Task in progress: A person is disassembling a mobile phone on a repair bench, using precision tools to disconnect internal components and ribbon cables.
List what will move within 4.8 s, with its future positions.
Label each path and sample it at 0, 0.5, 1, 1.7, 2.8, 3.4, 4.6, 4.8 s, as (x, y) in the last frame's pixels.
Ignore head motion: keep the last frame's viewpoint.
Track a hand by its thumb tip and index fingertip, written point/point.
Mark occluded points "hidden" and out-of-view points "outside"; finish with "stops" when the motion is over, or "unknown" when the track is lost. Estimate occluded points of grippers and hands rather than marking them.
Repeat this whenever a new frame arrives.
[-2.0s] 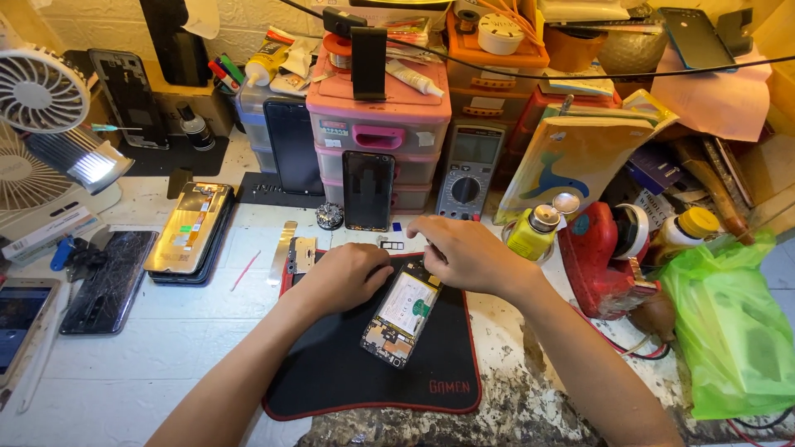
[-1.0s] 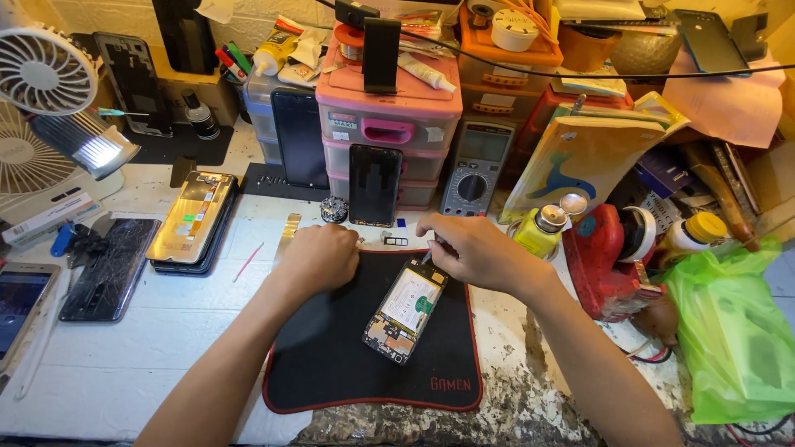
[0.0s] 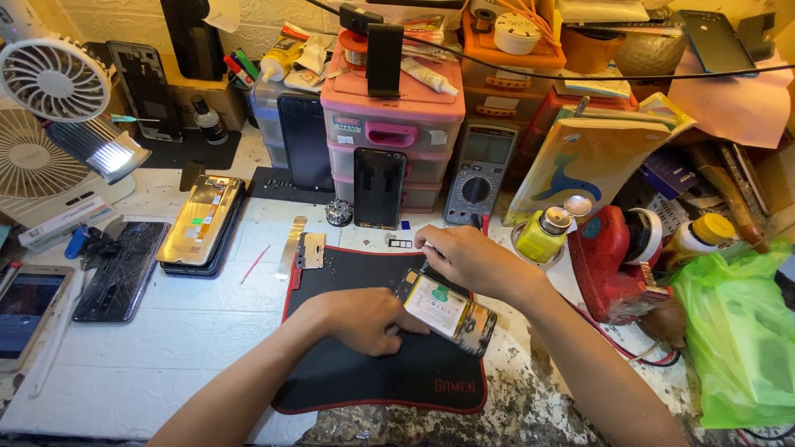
left hand: (405, 339)/(424, 340) (397, 317)/(385, 304) (382, 323)/(393, 272) (382, 269)/(388, 263) stops
right hand: (423, 251)/(429, 254) (417, 261)/(409, 251) (407, 267)/(413, 255) (413, 254)/(410, 253) (405, 262)/(401, 249) (414, 264)/(403, 243) (410, 252)/(395, 227) (416, 259)/(396, 236)

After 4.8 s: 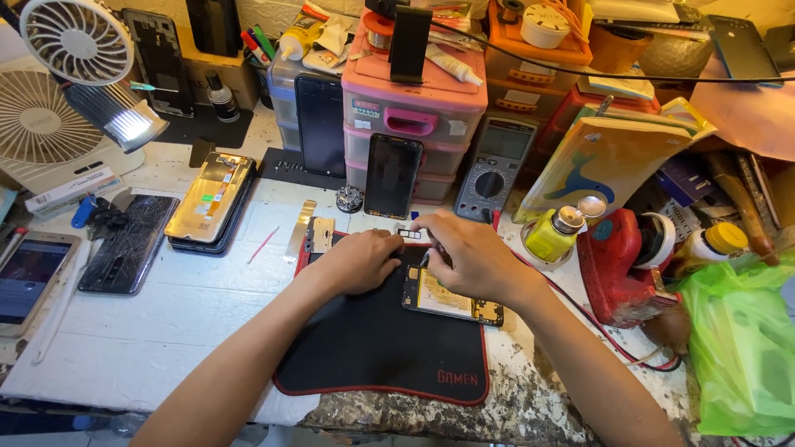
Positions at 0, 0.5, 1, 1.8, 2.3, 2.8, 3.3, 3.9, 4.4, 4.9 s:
thin precision screwdriver: (429, 255) (416, 240) (422, 244) (419, 246) (419, 245) (427, 242) (421, 240) (430, 235) (424, 238) (412, 242)
left hand: (395, 261)/(396, 251) (404, 253)/(403, 253) (411, 265)/(413, 260) (385, 242)/(386, 241) (386, 245)/(388, 243) (387, 247)/(387, 245) (392, 250)/(390, 248) (410, 262)/(418, 259) (406, 264)/(409, 260) (410, 261)/(388, 260)
right hand: (431, 252)/(412, 227) (422, 247)/(412, 232) (429, 249)/(415, 237) (424, 248)/(407, 234) (421, 247)/(408, 232) (417, 248)/(420, 235) (410, 245)/(426, 234) (416, 239)/(428, 232) (416, 247)/(423, 230) (398, 256)/(401, 219)

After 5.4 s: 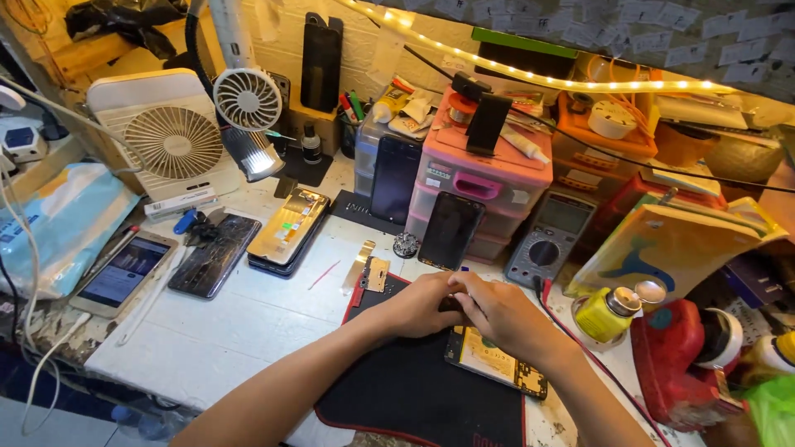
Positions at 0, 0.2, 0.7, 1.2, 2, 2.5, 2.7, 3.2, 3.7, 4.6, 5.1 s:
thin precision screwdriver: (465, 292) (464, 292) (467, 292) (469, 296) (483, 292) (481, 293) (482, 293) (482, 294) stops
shiny metal-backed display panel with stickers: (288, 226) (288, 226) (288, 226) (288, 226) (288, 226) (288, 226) (288, 226) (309, 208) (306, 207) (270, 209) (301, 240)
thick black phone with cracked screen: hidden hidden hidden hidden hidden hidden hidden hidden hidden (294, 224) (314, 256)
left hand: (467, 316)/(470, 308) (464, 309)/(468, 305) (465, 316)/(465, 307) (465, 323)/(465, 304) (442, 293)/(433, 296) (413, 280)/(398, 285) (416, 275)/(385, 269) (321, 245)/(295, 186) (310, 242)/(290, 185) (287, 218)/(298, 193) (313, 263)/(312, 199)
right hand: (462, 302)/(447, 282) (467, 308)/(454, 278) (462, 303)/(451, 276) (468, 301)/(452, 284) (488, 295)/(472, 272) (486, 295)/(471, 272) (486, 297)/(473, 273) (486, 299)/(472, 274) (490, 299)/(473, 274) (489, 302)/(472, 276) (487, 306)/(470, 277)

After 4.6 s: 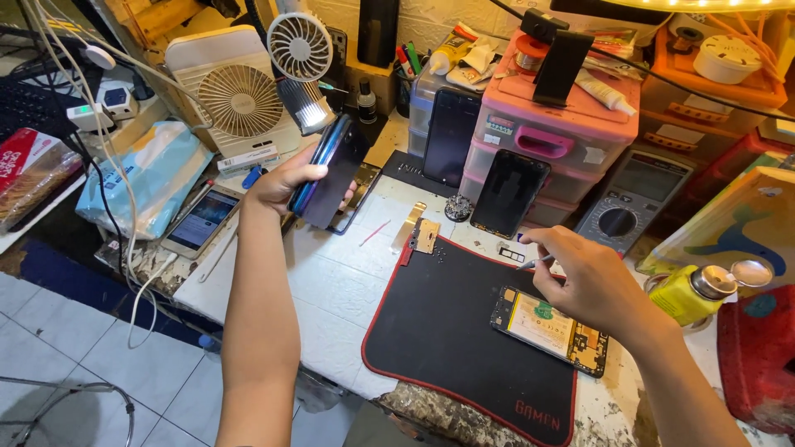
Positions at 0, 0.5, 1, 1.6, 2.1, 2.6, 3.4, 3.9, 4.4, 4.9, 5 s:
thin precision screwdriver: (533, 263) (532, 265) (538, 265) (536, 267) (538, 268) (540, 267) (543, 269) (543, 271) (549, 266) stops
shiny metal-backed display panel with stickers: (318, 163) (346, 194) (313, 253) (306, 247) (328, 212) (344, 188) (320, 205) (307, 256) (277, 280) (334, 252) (337, 257)
thick black phone with cracked screen: (335, 175) (356, 206) (330, 264) (323, 261) (287, 269) stops
left hand: (332, 171)/(345, 148) (356, 216)/(359, 154) (316, 290)/(293, 224) (323, 281)/(281, 221) (334, 242)/(307, 186) (361, 214)/(322, 168) (332, 227)/(301, 181) (316, 280)/(295, 252) (345, 256)/(327, 214) (356, 270)/(334, 229) (361, 263)/(334, 226)

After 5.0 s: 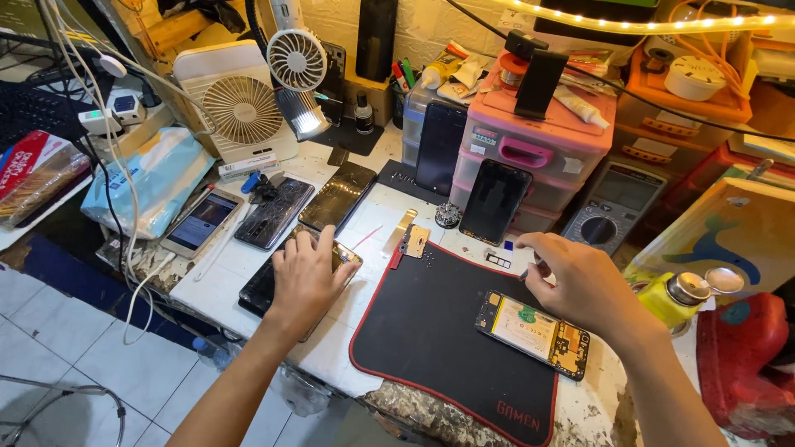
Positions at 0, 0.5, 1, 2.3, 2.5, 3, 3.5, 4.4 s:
thin precision screwdriver: (532, 271) (530, 275) (528, 271) (514, 266) (511, 268) (508, 262) (510, 270) (499, 270)
shiny metal-backed display panel with stickers: (330, 258) (330, 286) stops
thin glossy black cracked screen: (339, 197) (361, 200) stops
left hand: (354, 266)/(329, 230) (362, 238)/(357, 218) (428, 240)/(439, 228) (487, 280)/(500, 269) (486, 281)/(497, 278) (497, 285)/(501, 281) (444, 243)/(431, 249) (460, 262)/(453, 262)
right hand: (532, 271)/(517, 245) (530, 271)/(515, 246) (530, 266)/(516, 242) (522, 268)/(511, 259) (517, 271)/(508, 262) (518, 267)/(507, 257) (520, 264)/(507, 250) (506, 275)/(491, 266)

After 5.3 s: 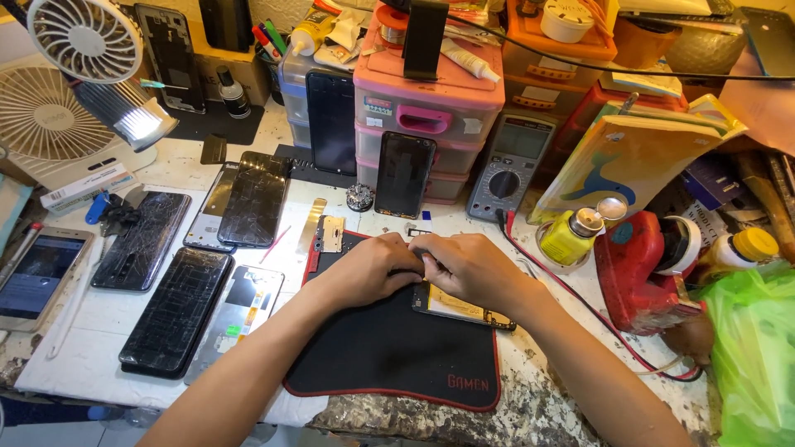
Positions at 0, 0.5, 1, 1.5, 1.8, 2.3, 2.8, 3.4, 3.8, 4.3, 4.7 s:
thin precision screwdriver: (420, 255) (416, 252) hidden hidden hidden (434, 266) (432, 263) (430, 258) (433, 248) (434, 258) (437, 241)
left hand: (416, 278)/(426, 273) (410, 276)/(414, 272) (399, 252)/(400, 250) (411, 261)/(412, 260) (414, 265)/(406, 267) (414, 268)/(412, 267) (407, 270)/(409, 269) (412, 288)/(411, 280) (401, 265)/(402, 264) (411, 275)/(412, 273) (392, 255)/(384, 259)
right hand: (427, 256)/(413, 247) (418, 267)/(417, 258) (426, 260)/(408, 233) (424, 271)/(407, 244) (415, 271)/(404, 249) (428, 272)/(408, 246) (424, 266)/(410, 244) (432, 262)/(414, 243) (438, 259)/(418, 240) (435, 260)/(417, 244) (444, 248)/(424, 230)

